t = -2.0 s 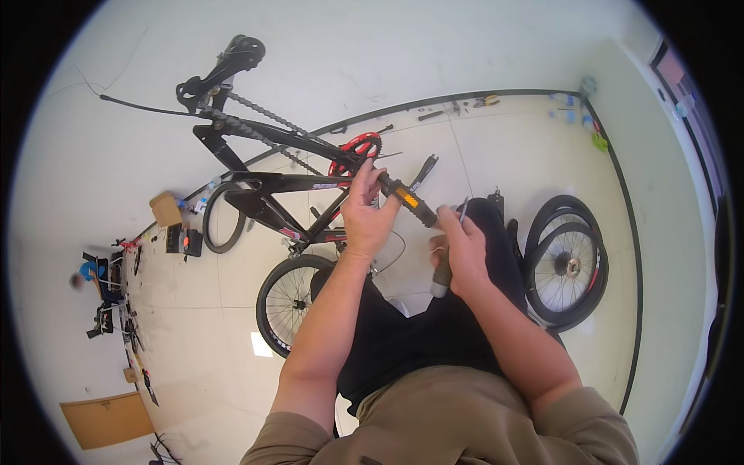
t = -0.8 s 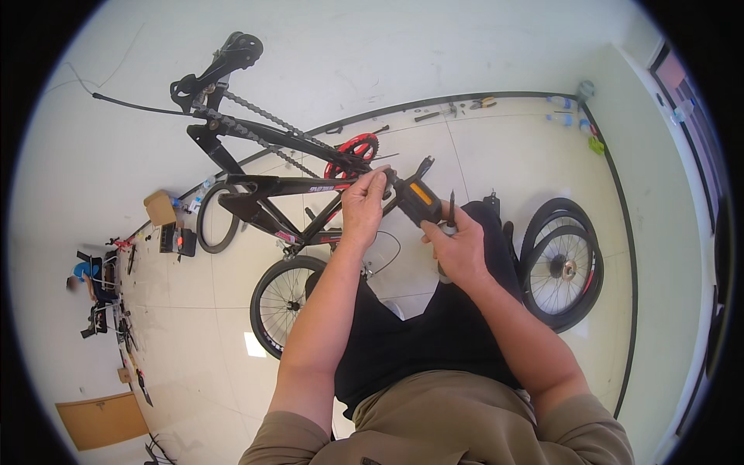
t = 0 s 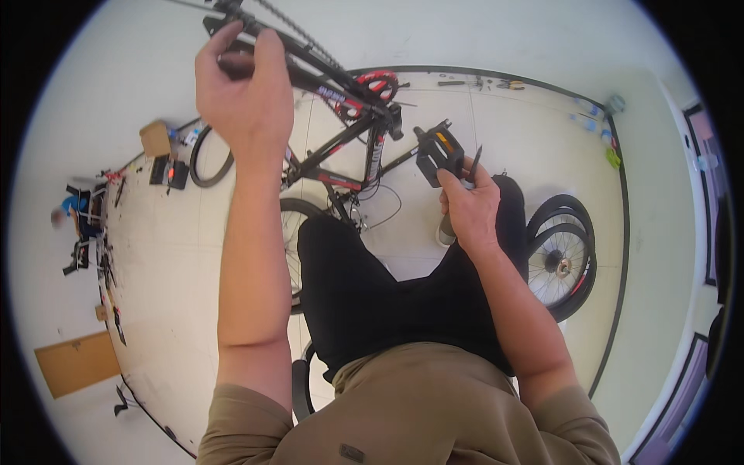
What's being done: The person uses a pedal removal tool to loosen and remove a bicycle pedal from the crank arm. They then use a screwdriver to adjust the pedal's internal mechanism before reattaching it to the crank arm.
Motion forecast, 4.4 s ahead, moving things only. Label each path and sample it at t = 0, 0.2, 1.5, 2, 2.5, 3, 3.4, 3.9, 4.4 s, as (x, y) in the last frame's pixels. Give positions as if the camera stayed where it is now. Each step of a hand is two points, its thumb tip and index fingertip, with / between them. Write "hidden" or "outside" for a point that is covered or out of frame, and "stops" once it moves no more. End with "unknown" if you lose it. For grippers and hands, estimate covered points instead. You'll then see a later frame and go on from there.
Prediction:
black and red bicycle frame: (339, 102) (324, 82) (322, 93) (316, 77) (336, 83) (327, 83) (333, 77) (318, 106) (309, 116)
black pedal with orange reflectors: (439, 155) (426, 194) hidden (426, 248) stops
gray-handled flathead screwdriver: (458, 206) (444, 231) (360, 186) (61, 396) (246, 392) (226, 406) (434, 200) (434, 220) (442, 216)
left hand: (278, 36)/(240, 30) (253, 11)/(237, 8) (262, 35)/(250, 29) (266, 23)/(238, 23) (291, 19)/(265, 21) (279, 17)/(253, 19) (270, 23)/(254, 34) (214, 72)/(203, 70) (208, 84)/(186, 70)
right hand: (442, 170)/(448, 160) (429, 202)/(432, 201) (346, 210)/(340, 181) (232, 398)/(197, 356) (266, 367)/(221, 327) (267, 398)/(201, 347) (416, 179)/(408, 162) (425, 199)/(424, 194) (435, 194)/(433, 189)

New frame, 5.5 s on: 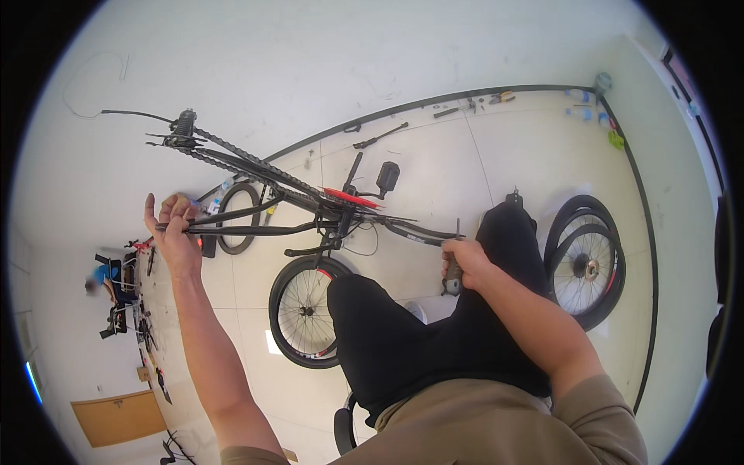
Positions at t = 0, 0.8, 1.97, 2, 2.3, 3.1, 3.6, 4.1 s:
black and red bicycle frame: (305, 207) (307, 198) (301, 197) (302, 198) (298, 183) (288, 206) (295, 201) (300, 195)
black pedal with orange reflectors: (388, 177) (388, 177) (388, 177) (388, 177) (388, 177) (388, 177) (388, 177) (379, 196)
gray-handled flathead screwdriver: (453, 264) (463, 263) (461, 259) (461, 260) (455, 254) (447, 257) (439, 236) (422, 215)
left hand: (182, 219)/(154, 194) (194, 189)/(168, 175) (190, 186)/(182, 166) (190, 187)/(182, 166) (196, 176)/(184, 157) (236, 158)/(222, 170) (238, 149)/(235, 150) (242, 145)/(242, 148)
right hand: (442, 248)/(445, 248) (449, 243)/(451, 246) (448, 242)/(449, 242) (447, 242)/(448, 242) (441, 243)/(441, 240) (433, 245)/(431, 240) (423, 221)/(425, 223) (402, 188)/(410, 201)

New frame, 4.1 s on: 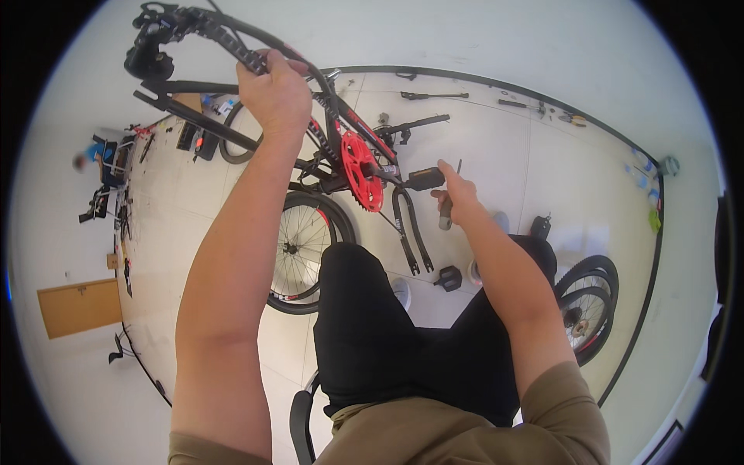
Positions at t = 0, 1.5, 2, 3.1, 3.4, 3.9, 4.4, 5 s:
black and red bicycle frame: (325, 134) (333, 141) (351, 131) (340, 119) stops
black pedal with orange reflectors: (425, 179) (398, 251) (453, 254) (461, 259) (461, 253) stops
gray-handled flathead screwdriver: (449, 203) (469, 250) (472, 239) (464, 243) (463, 242) (463, 238) (463, 233) (459, 229)
left hand: (275, 52)/(274, 55) (291, 41)/(289, 43) (345, 87)/(279, 66) (398, 210)/(399, 217) (389, 205)/(395, 206) (389, 215)/(396, 195) (391, 214)/(397, 207) (393, 208)/(393, 215)
right hand: (440, 166)/(441, 182) (453, 232)/(444, 218) (469, 208)/(450, 196) (458, 213)/(448, 208) (455, 212)/(444, 211) (446, 230)/(441, 203) (447, 225)/(443, 201) (444, 222)/(441, 201)

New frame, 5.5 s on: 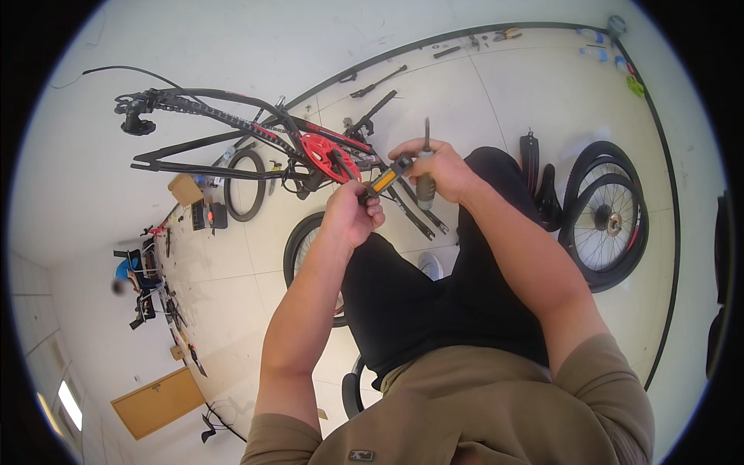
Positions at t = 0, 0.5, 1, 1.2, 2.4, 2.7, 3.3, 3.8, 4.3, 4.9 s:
left hand: (365, 186)/(369, 189) (364, 192)/(375, 188) (365, 194)/(372, 187) (365, 197)/(364, 188) (366, 200)/(362, 196) stops
right hand: (409, 170)/(395, 156) (406, 156)/(403, 155) (399, 159)/(398, 160) (400, 160)/(398, 170) (397, 164)/(391, 156) (401, 169)/(391, 154) (403, 159)/(391, 150) (407, 165)/(395, 158) (407, 167)/(392, 155) (415, 165)/(397, 148)

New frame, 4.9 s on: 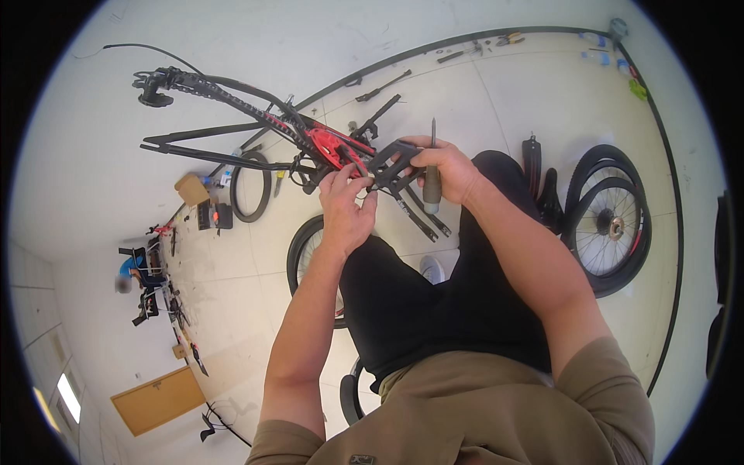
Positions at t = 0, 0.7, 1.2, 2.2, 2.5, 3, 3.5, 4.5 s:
right hand: (416, 161)/(399, 145) (418, 161)/(397, 145) (411, 165)/(398, 153) (407, 159)/(397, 152) (404, 159)/(395, 152) (406, 143)/(395, 153) (416, 156)/(395, 153) (413, 167)/(399, 154)

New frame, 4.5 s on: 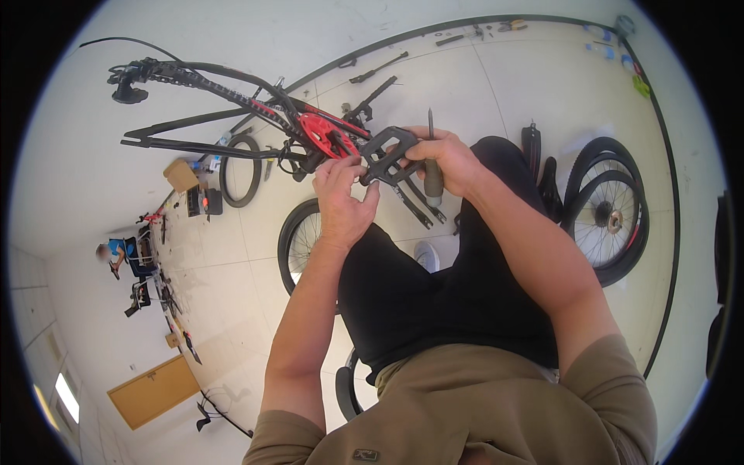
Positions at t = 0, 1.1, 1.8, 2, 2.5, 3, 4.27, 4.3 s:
right hand: (412, 154)/(397, 139) (417, 127)/(408, 147) (422, 150)/(395, 138) (421, 152)/(394, 138) (412, 154)/(397, 140) stops

